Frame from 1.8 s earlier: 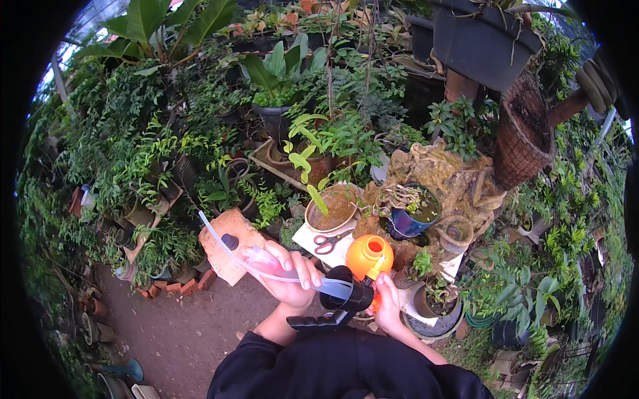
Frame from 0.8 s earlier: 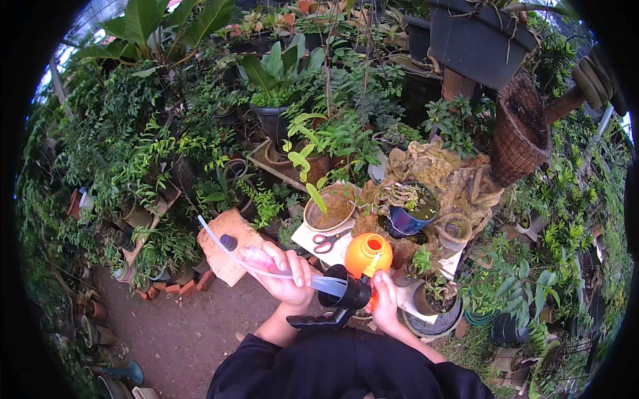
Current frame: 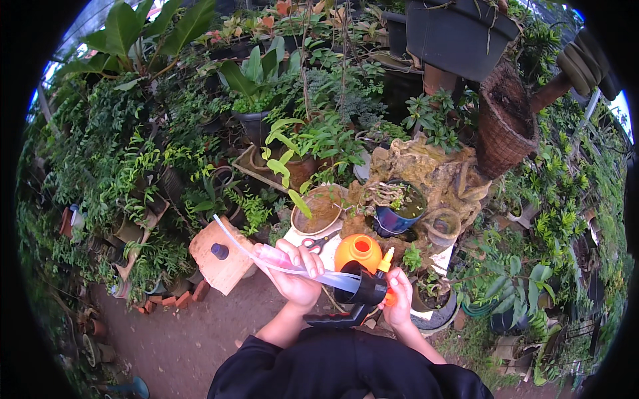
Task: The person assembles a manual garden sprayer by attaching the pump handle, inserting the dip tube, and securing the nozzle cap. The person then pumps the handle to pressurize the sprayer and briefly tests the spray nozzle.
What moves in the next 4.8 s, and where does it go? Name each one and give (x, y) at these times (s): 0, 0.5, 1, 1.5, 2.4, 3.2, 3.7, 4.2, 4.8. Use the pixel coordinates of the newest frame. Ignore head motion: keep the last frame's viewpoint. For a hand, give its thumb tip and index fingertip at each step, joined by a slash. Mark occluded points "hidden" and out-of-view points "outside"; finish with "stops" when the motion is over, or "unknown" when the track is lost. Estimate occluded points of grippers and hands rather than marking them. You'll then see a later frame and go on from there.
black sprayer pump head with dip tube: (363, 286) (402, 270) (419, 258) (413, 247) (431, 193) (368, 210) (362, 236) stops
orange sprayer bottle: (357, 253) (357, 253) (357, 253) (357, 253) (354, 262) (353, 262) (353, 263) (356, 269) (354, 268)
left hand: (263, 261)/(266, 244) (312, 248)/(298, 231) (315, 250)/(306, 225) (309, 250)/(302, 228) (335, 259)/(338, 246) (359, 267)/(345, 235) (366, 272)/(346, 241) (373, 264)/(353, 231) (363, 263)/(354, 232)
right hand: (392, 278)/(388, 282) (438, 263)/(430, 271) (466, 266)/(456, 252) (454, 253)/(450, 228) (441, 200)/(456, 125) (364, 217)/(359, 162) (362, 245)/(362, 204) (357, 247)/(362, 210) (368, 248)/(363, 203)

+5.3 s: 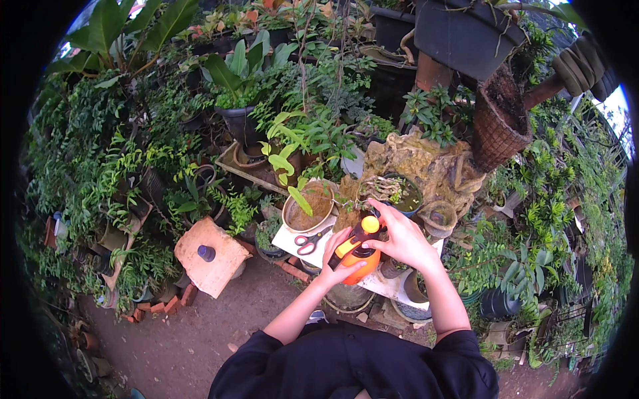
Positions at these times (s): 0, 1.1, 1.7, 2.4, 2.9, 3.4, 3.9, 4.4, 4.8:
left hand: (365, 265)/(346, 228) (357, 270)/(351, 233) (366, 279)/(350, 233) (367, 273)/(350, 234) stops
right hand: (370, 246)/(370, 202) (390, 242)/(370, 208) (389, 238)/(385, 215) (391, 251)/(391, 220) (366, 274)/(374, 232) (390, 240)/(380, 212) (392, 281)/(382, 273) (395, 262)/(388, 224) (390, 228)/(374, 208)

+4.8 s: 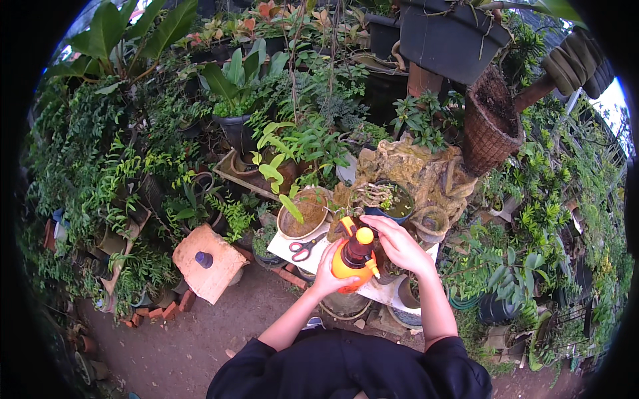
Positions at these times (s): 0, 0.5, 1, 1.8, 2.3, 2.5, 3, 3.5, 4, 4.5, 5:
left hand: (359, 279)/(340, 241) (358, 279)/(341, 242) (358, 287)/(343, 244) (370, 269)/(349, 239) (372, 262)/(353, 243) stops
right hand: (382, 234)/(365, 214) (388, 247)/(382, 224) (366, 266)/(370, 251) (365, 241)/(380, 221) (366, 217)/(375, 213) (371, 202)/(381, 198) (358, 237)/(366, 233) (379, 190)/(389, 187) (357, 236)/(365, 233) (378, 187)/(388, 186) (357, 233)/(364, 233)

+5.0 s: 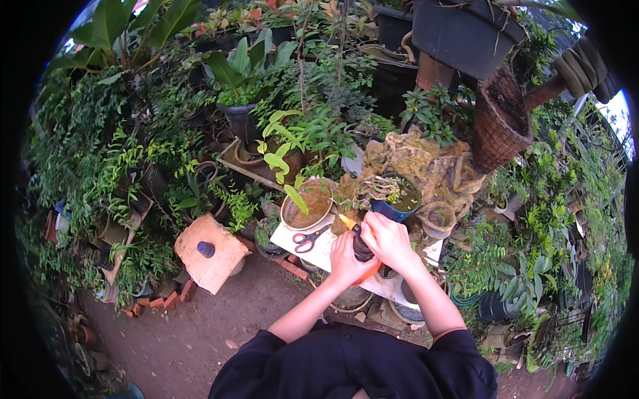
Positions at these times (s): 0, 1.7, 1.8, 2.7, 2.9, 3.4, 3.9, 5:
black sprayer pump head with dip tube: (361, 244) (361, 247) (361, 246) (359, 243) (363, 242) (365, 241) (367, 239) (377, 238)
left hand: (376, 256)/(357, 232) (375, 261)/(356, 234) (376, 262)/(356, 235) (374, 259)/(353, 230) (375, 259)/(354, 230) (374, 260)/(354, 231) (373, 262)/(351, 230) (357, 272)/(351, 224)
right hand: (362, 226)/(369, 226) (367, 219)/(371, 221) (364, 225)/(369, 227) (364, 218)/(368, 221) (366, 215)/(372, 220) (376, 198)/(377, 205) (353, 247)/(379, 226) (369, 249)/(382, 229)

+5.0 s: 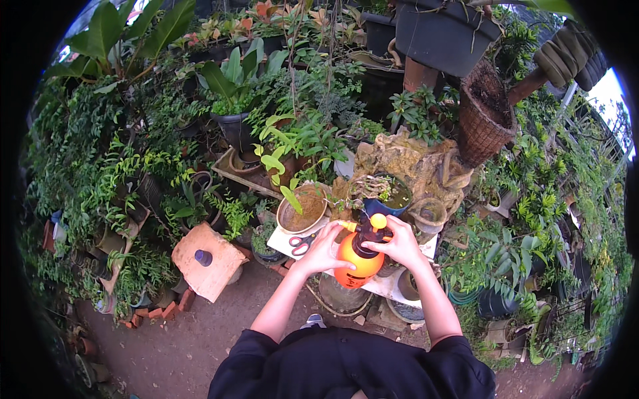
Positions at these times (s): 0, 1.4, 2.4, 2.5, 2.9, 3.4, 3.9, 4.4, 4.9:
left hand: (354, 271)/(345, 224) (367, 270)/(354, 234) (362, 268)/(338, 253) (360, 270)/(339, 253) (352, 282)/(346, 264) (362, 269)/(348, 233) (363, 268)/(343, 234) (361, 267)/(343, 250) (365, 277)/(341, 235)
right hand: (364, 246)/(375, 226) (370, 252)/(362, 227) (385, 240)/(403, 204) (376, 248)/(387, 213) (387, 224)/(391, 206) (371, 251)/(369, 224) (349, 254)/(368, 217) (373, 232)/(402, 193) (364, 249)/(361, 201)

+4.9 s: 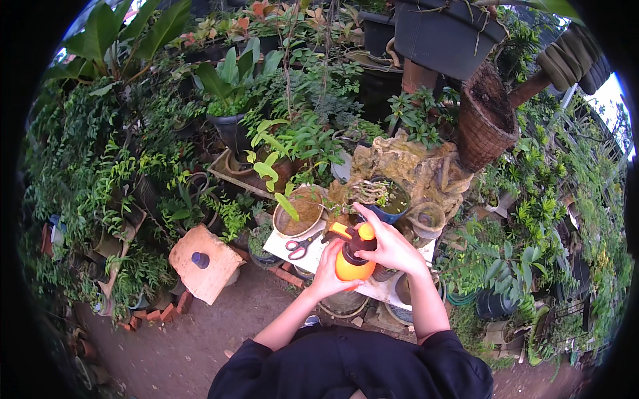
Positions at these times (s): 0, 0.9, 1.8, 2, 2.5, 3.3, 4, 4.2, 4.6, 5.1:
black sprayer pump head with dip tube: (359, 244) (359, 244) (360, 242) (356, 251) (358, 263) (359, 246) stops
left hand: (362, 282)/(338, 240) (358, 284)/(342, 239) (355, 284)/(341, 239) (349, 288)/(344, 242) (346, 294)/(346, 251) (351, 285)/(347, 238) (352, 286)/(344, 239) (348, 287)/(345, 242) (354, 282)/(349, 239) (353, 273)/(342, 250)
right hand: (361, 256)/(358, 207) (359, 260)/(352, 202) (356, 255)/(370, 210) (363, 249)/(373, 218) (337, 266)/(321, 223) (361, 252)/(355, 217) (377, 263)/(370, 260) (385, 238)/(375, 248) (389, 215)/(376, 225) (375, 243)/(370, 233)

